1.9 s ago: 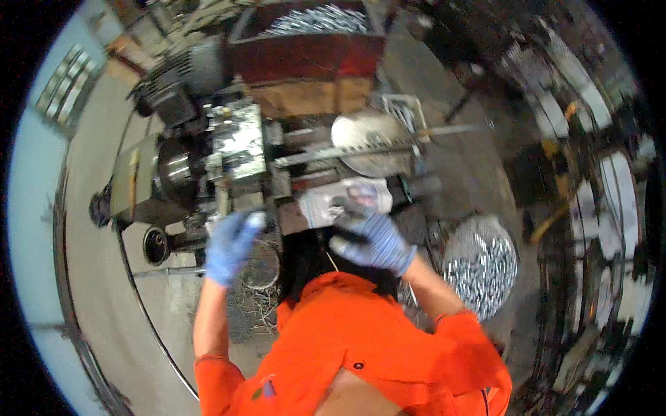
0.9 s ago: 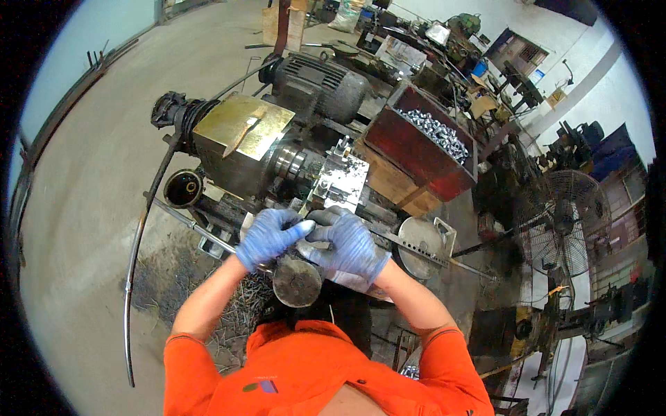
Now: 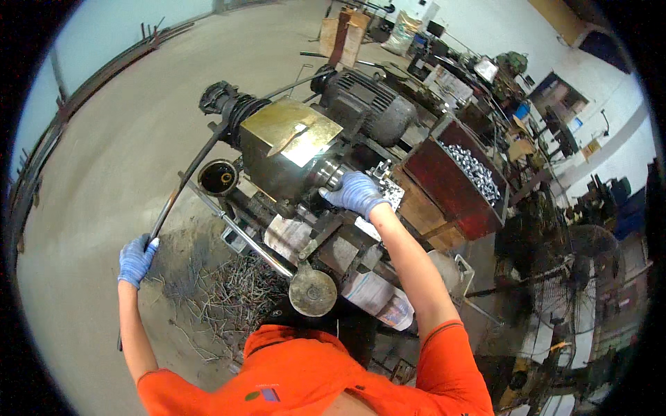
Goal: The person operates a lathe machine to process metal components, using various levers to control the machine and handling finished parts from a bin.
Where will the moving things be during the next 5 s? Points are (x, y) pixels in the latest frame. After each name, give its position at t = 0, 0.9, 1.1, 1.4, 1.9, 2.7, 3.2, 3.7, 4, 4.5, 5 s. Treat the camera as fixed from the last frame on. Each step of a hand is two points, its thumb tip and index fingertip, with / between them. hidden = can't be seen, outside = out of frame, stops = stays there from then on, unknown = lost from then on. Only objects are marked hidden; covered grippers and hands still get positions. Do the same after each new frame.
long curved metal lever: (166, 211) (148, 175) (147, 197) stops
straight steel feed lever: (482, 311) (482, 311) (482, 311) (482, 311) (474, 310) (444, 358) (443, 359) (442, 358) (440, 358) (436, 357) (432, 361)
steel lever with round hub: (243, 235) (243, 235) (243, 235) (243, 235) (243, 236) (238, 234) (238, 233) (238, 233) (236, 234) (232, 233) (229, 229)
lathe carriage with shiny tool block: (383, 196) (383, 196) (383, 196) (383, 196) (371, 206) (364, 202) (364, 200) (362, 199) (361, 200) (354, 196) (350, 195)
left hand: (155, 242)/(149, 244) (143, 184)/(139, 177) (211, 226)/(208, 226) (223, 232)/(219, 227) (203, 199)/(200, 195) (243, 193)/(230, 196) (243, 194)/(234, 195) (243, 193)/(232, 194) (244, 194)/(229, 198) (240, 194)/(226, 195) (237, 192)/(229, 191)
right hand: (323, 194)/(340, 184) (330, 192)/(345, 194) (382, 214)/(391, 215) (451, 277)/(455, 279) (473, 317)/(484, 314) (438, 400)/(446, 402) (439, 401)/(444, 406) (435, 403)/(442, 408) (434, 401)/(442, 403) (433, 399)/(438, 406) (429, 407)/(435, 412)

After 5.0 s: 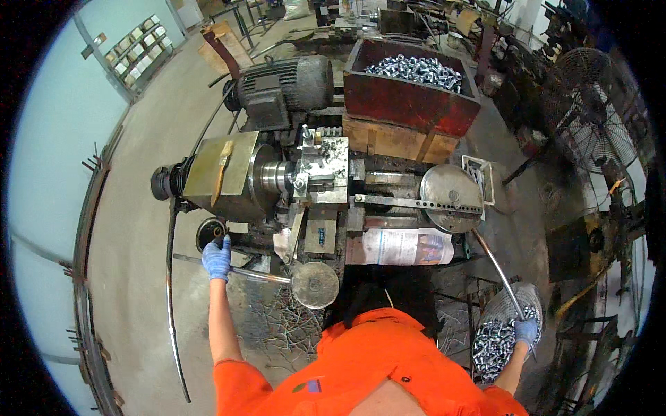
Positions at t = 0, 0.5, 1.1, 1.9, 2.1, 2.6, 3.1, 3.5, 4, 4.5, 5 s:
straight steel feed lever: (501, 272) (500, 274) (500, 275) (498, 276) (498, 277) (498, 277) (515, 251) (522, 200) stops
left hand: (228, 237)/(223, 240) (228, 236)/(224, 240) (227, 235)/(224, 239) (226, 236)/(222, 238) (225, 236)/(221, 238) (229, 237)/(226, 240) (226, 241)/(224, 244) (191, 260)/(196, 258) (259, 263)/(254, 268) (260, 274)/(256, 276) (241, 281)/(237, 283)
right hand: (519, 321)/(527, 323) (516, 323)/(526, 325) (518, 325)/(524, 328) (513, 328)/(520, 329) (513, 328)/(520, 329) (511, 323)/(519, 325) (511, 250)/(521, 246) (497, 214)/(514, 198) (478, 243)/(483, 240) (345, 214)/(350, 215) (346, 194)/(343, 201)

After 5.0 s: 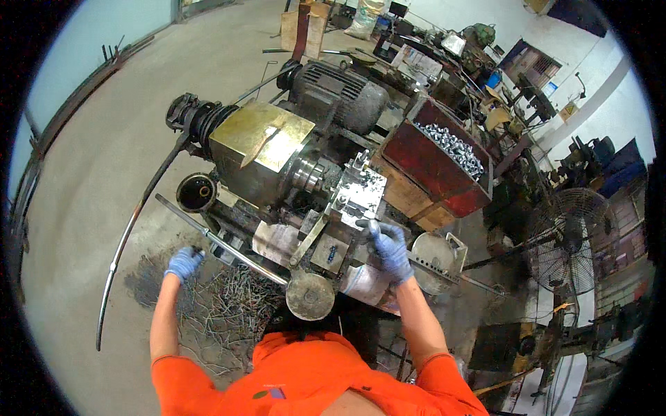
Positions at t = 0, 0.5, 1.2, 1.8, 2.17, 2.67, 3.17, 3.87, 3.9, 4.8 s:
long curved metal lever: (127, 229) (127, 229) (156, 239) (148, 250) stops
wooden-handled brush: (262, 142) (262, 142) (262, 142) (259, 140) (261, 149) (317, 194) (311, 186) (269, 133) (272, 133) (265, 144)
small shiny metal component: (327, 182) (330, 181) (335, 179) (393, 260) (418, 296) (413, 302) (413, 305) (426, 321) (428, 323) hidden
left hand: (203, 254)/(196, 253) (111, 226)/(111, 233) (162, 261)/(146, 253) (254, 168)/(243, 149) (261, 170)/(258, 157) (303, 195)/(301, 193) (291, 188)/(289, 185) (257, 140)/(244, 137) (258, 140)/(243, 136) (171, 176)/(163, 169)
right hand: (370, 224)/(360, 229) (300, 193)/(321, 186) (332, 178)/(349, 180) (399, 262)/(408, 252) (410, 291)/(415, 287) (404, 294)/(408, 290) (403, 300)/(407, 295) (419, 318)/(424, 318) (421, 320)/(426, 320) (439, 371)/(445, 374)

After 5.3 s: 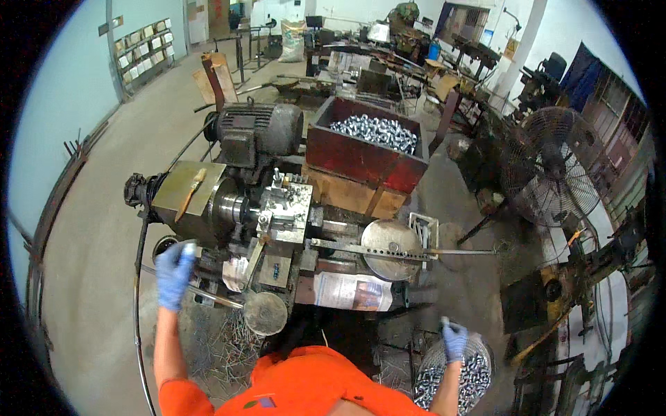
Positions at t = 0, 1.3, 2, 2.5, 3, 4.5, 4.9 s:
long curved metal lever: (136, 302) (136, 302) (139, 306) (128, 297) (118, 274) (119, 294) (119, 294)
straight steel feed lever: (464, 252) (464, 252) (464, 252) (464, 252) (464, 252) (456, 308) (455, 315)
lathe carriage with shiny tool block: (285, 211) (285, 211) (285, 211) (285, 211) (285, 211) (301, 215) (307, 210)
small shiny metal component: (445, 321) (251, 236) (252, 213) (249, 212) (248, 208) hidden hidden
left hand: (192, 247)/(192, 244) (199, 259)/(202, 260) (140, 318)/(141, 324) (128, 325)/(125, 326) (122, 285)/(115, 279) (184, 260)/(179, 261) (183, 259)/(180, 259)
right hand: (444, 321)/(444, 325) (251, 255)/(259, 248) (245, 223)/(255, 217) (237, 229)/(254, 219) (260, 209)/(269, 203) (478, 346)/(487, 348) (477, 359)/(485, 362)

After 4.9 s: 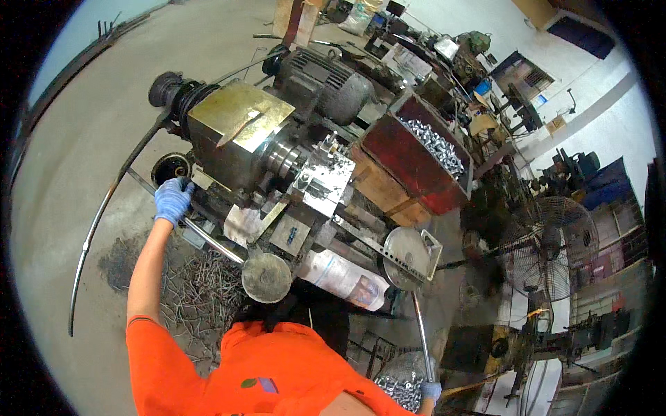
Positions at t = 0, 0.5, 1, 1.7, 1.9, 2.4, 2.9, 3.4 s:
lathe carriage with shiny tool block: (324, 180) (306, 169) (305, 172) (321, 179) (322, 177) (321, 178) (312, 176) (305, 176)
right hand: (425, 381)/(431, 387) (423, 383)/(428, 388) (420, 382)/(429, 388) (422, 384)/(428, 388) (423, 382)/(427, 387) (419, 384)/(425, 388) (415, 386)/(420, 391) (413, 388)/(419, 392)

